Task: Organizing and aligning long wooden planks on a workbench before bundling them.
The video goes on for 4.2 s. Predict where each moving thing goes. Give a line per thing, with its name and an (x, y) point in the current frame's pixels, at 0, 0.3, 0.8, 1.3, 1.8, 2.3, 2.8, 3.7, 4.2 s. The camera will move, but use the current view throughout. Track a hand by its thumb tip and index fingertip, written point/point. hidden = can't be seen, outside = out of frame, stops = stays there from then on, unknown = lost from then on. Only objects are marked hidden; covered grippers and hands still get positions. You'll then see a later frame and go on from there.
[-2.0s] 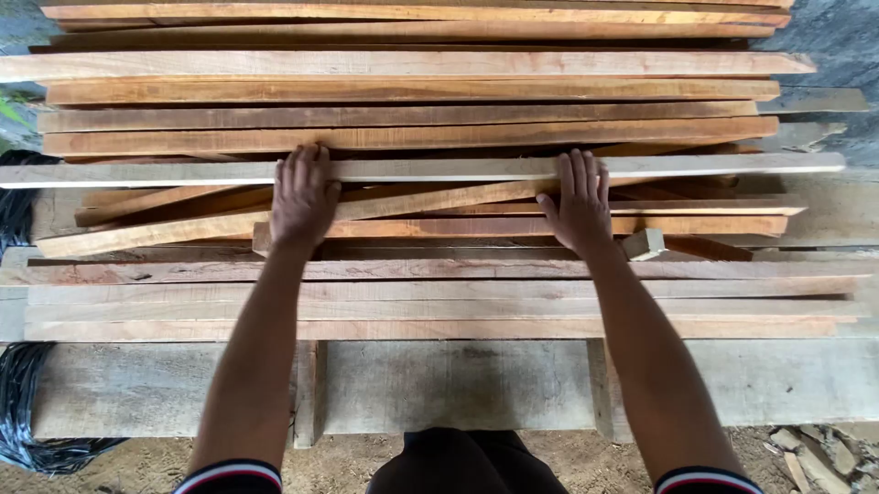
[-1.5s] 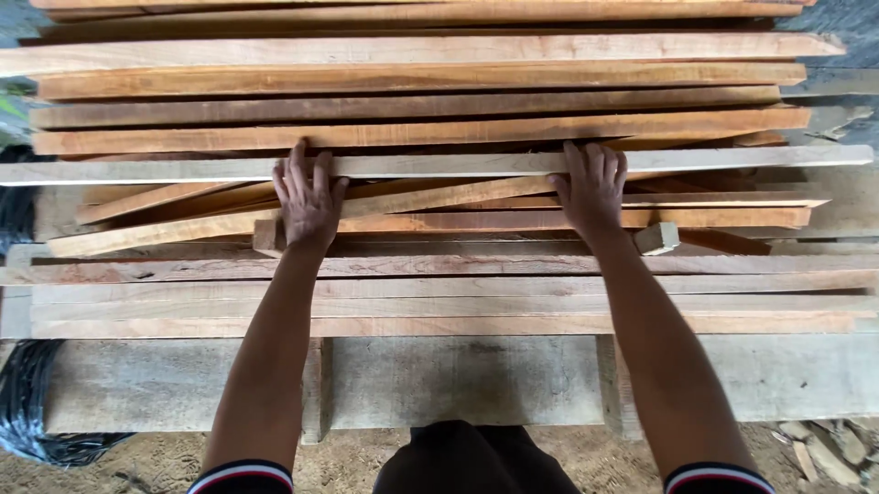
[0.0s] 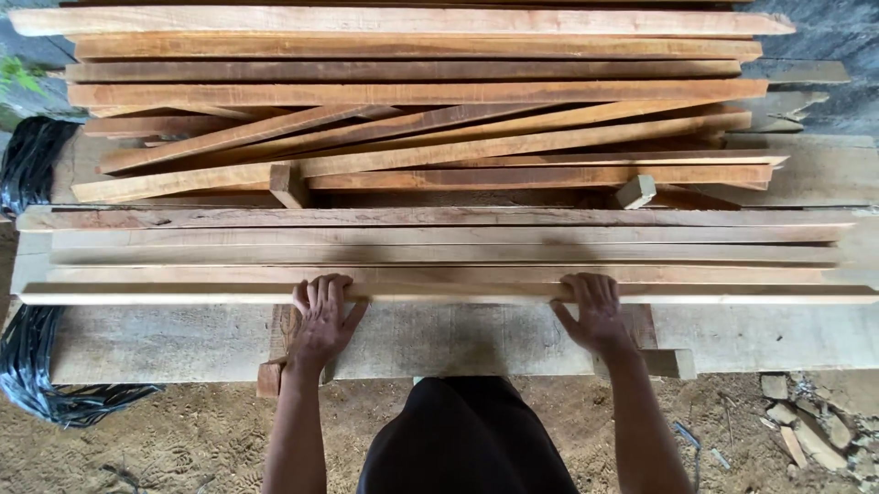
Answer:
long pale wooden plank: (450, 292) (450, 282) (447, 278) (447, 270) stops
pale pinkish plank with pointed end: (405, 19) (405, 19) (405, 19) (405, 19) (405, 19) (405, 19) (405, 19) (405, 19) (416, 48)
left hand: (366, 304)/(350, 287) (365, 298)/(351, 276) (360, 286)/(353, 274) (422, 283)/(429, 269) (367, 279)/(356, 271) (398, 235)/(384, 207) (389, 208)/(380, 206) (340, 16)/(324, 1) (338, 56)/(313, 22)
right hand: (555, 304)/(562, 282) (549, 290)/(558, 269) (550, 281)/(555, 270) (491, 276)/(486, 265) (536, 278)/(545, 271) (517, 237)/(532, 205) (527, 219)/(537, 204) (541, 50)/(545, 36) (525, 46)/(547, 17)

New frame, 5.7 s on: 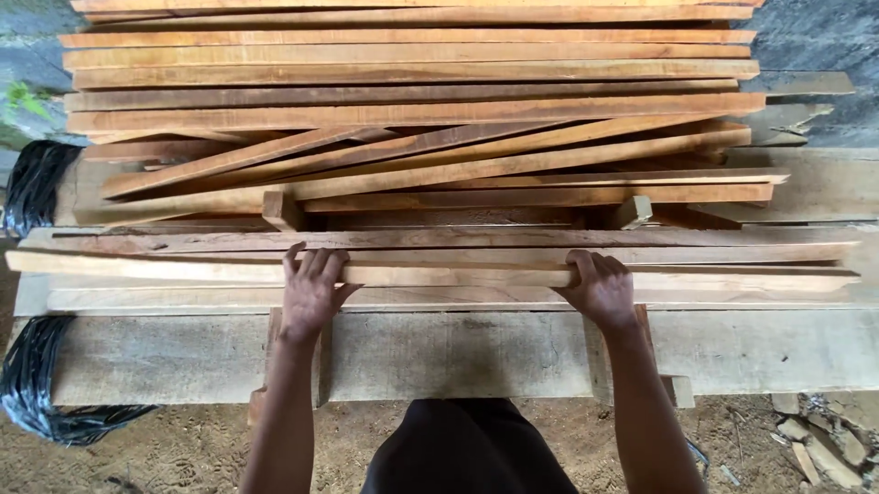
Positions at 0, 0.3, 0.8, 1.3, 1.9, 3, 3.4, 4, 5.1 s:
pale pinkish plank with pointed end: (429, 274) (423, 264) (423, 264) (425, 265) (425, 267) (428, 267) (434, 264) (433, 301) (429, 301)
left hand: (360, 284)/(344, 258) (374, 275)/(359, 245) (374, 277)/(355, 246) (376, 277)/(355, 247) (376, 277)/(356, 248) (376, 275)/(359, 247) (373, 276)/(352, 252) (369, 317)/(352, 291) (371, 317)/(346, 294)
right hand: (562, 274)/(572, 265) (534, 281)/(554, 254) (532, 278)/(552, 252) (533, 279)/(555, 252) (532, 280)/(555, 252) (534, 280)/(558, 253) (549, 279)/(566, 259) (547, 311)/(558, 290) (544, 308)/(559, 290)

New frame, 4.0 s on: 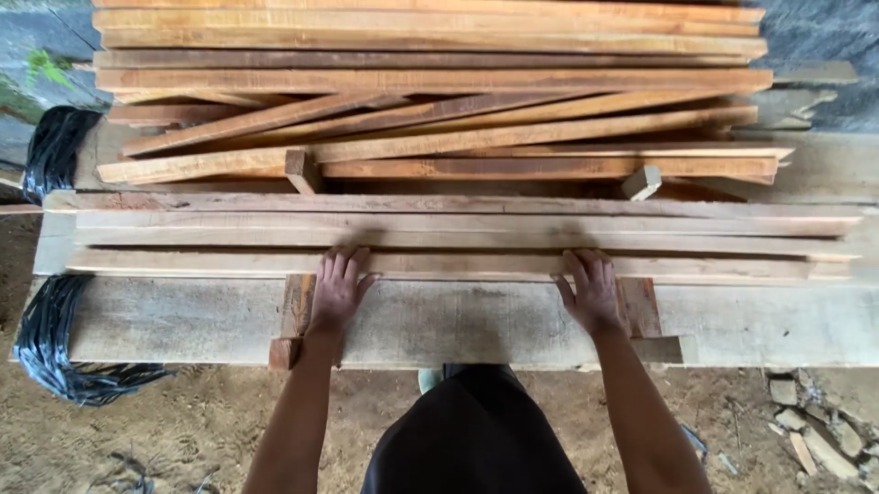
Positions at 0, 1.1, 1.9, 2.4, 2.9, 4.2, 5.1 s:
pale pinkish plank with pointed end: (442, 262) (438, 262) (445, 251) (441, 252) (445, 257) (454, 259) (465, 249)
left hand: (381, 274)/(365, 248) (383, 274)/(359, 250) (405, 265)/(397, 206) (406, 268)/(397, 198) (433, 275)/(424, 204) (511, 275)/(504, 211) (513, 269)/(512, 203)
right hand: (551, 272)/(563, 250) (549, 269)/(564, 252) (530, 267)/(535, 205) (530, 268)/(532, 201) (531, 272)/(536, 206) (532, 274)/(533, 207) (631, 271)/(637, 212)

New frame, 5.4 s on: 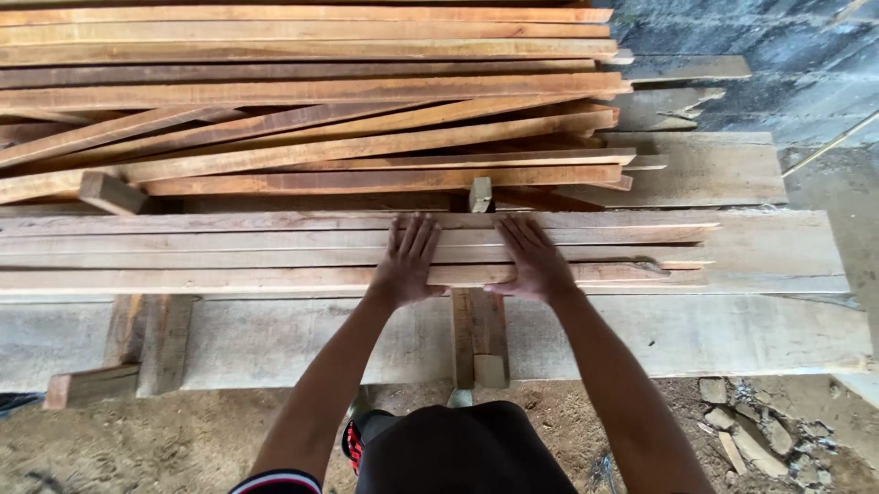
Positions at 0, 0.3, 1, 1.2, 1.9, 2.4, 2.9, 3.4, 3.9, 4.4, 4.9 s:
pale pinkish plank with pointed end: (295, 279) (298, 285) (317, 280) (314, 278) (320, 280) (311, 278) (308, 279) (305, 281) (314, 283) (315, 280) (306, 280)
left hand: (439, 297)/(437, 227) (449, 295)/(439, 229) (476, 296)/(472, 225) (480, 293)/(474, 225) (469, 293)/(474, 226) (469, 293)/(473, 226) (420, 293)/(422, 226) (420, 294)/(417, 228) (421, 295)/(417, 227) (419, 295)/(421, 227) (313, 298)/(306, 228)
right hand: (486, 289)/(494, 225) (485, 291)/(497, 227) (496, 294)/(506, 223) (527, 296)/(520, 230) (561, 296)/(556, 226) (535, 290)/(555, 225) (532, 291)/(555, 225) (519, 296)/(538, 229) (446, 290)/(465, 229) (433, 296)/(436, 225) (431, 298)/(435, 226)

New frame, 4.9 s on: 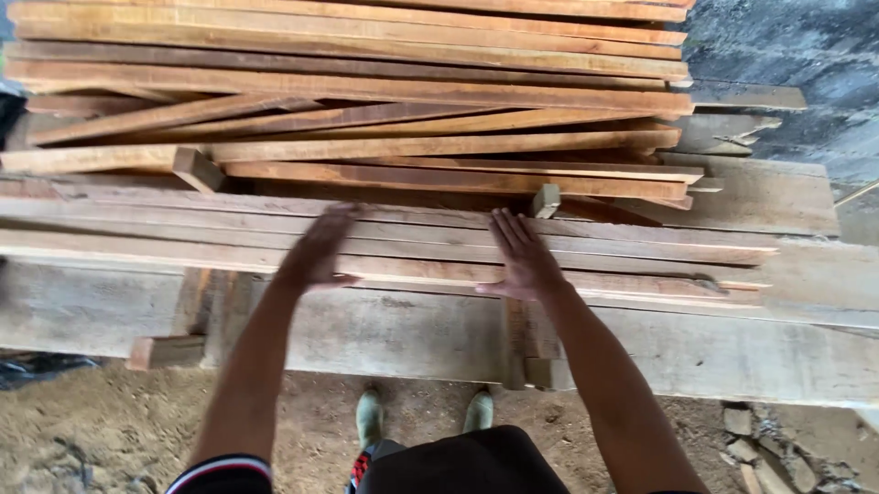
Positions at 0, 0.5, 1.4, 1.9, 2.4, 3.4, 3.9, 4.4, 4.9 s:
pale pinkish plank with pointed end: (357, 265) (349, 268) (350, 263) (354, 265) (347, 261) (348, 270) (321, 264) stops
left hand: (359, 284)/(359, 215) (321, 281)/(309, 207) (325, 280)/(318, 207) (284, 276)/(278, 203) (284, 275)/(278, 203) (146, 270)/(135, 200) (157, 267)/(142, 203) (130, 266)/(126, 207) (128, 269)/(123, 204)
right hand: (478, 292)/(488, 222) (485, 298)/(488, 218) (376, 274)/(387, 215) (376, 273)/(386, 214) (377, 277)/(388, 211) (289, 278)/(295, 205) (242, 266)/(238, 201) (254, 272)/(254, 211) (256, 271)/(257, 208)

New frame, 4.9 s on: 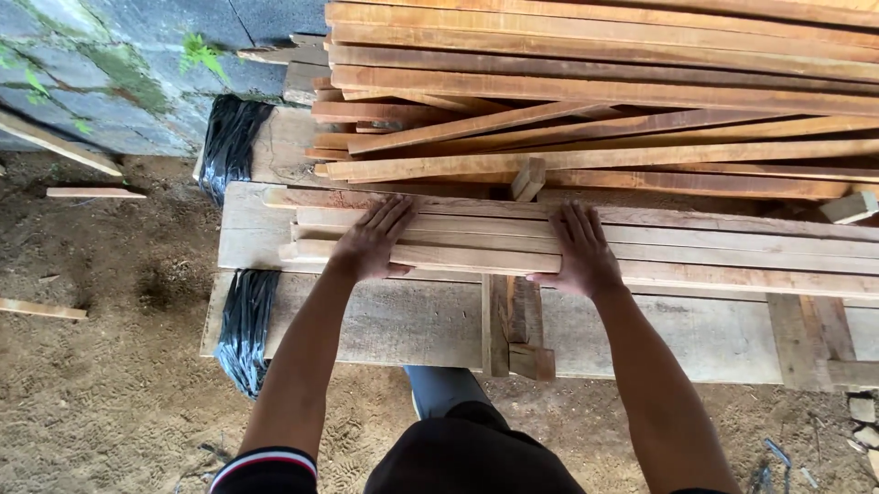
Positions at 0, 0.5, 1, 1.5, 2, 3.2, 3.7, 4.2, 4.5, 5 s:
left hand: (406, 274)/(416, 209) (405, 269)/(402, 209) (347, 264)/(287, 232) (342, 261)/(298, 234) (330, 273)/(299, 237) (319, 263)/(295, 239) (320, 269)/(284, 236) (319, 262)/(280, 234) (319, 261)/(283, 234) (327, 259)/(303, 242)
right hand: (532, 275)/(549, 214) (532, 273)/(548, 221) (536, 274)/(553, 254) (535, 272)/(558, 258) (547, 268)/(562, 260) (539, 277)/(544, 258) (532, 277)/(538, 256) (522, 276)/(523, 249) (522, 272)/(522, 250) (516, 270)/(514, 249)

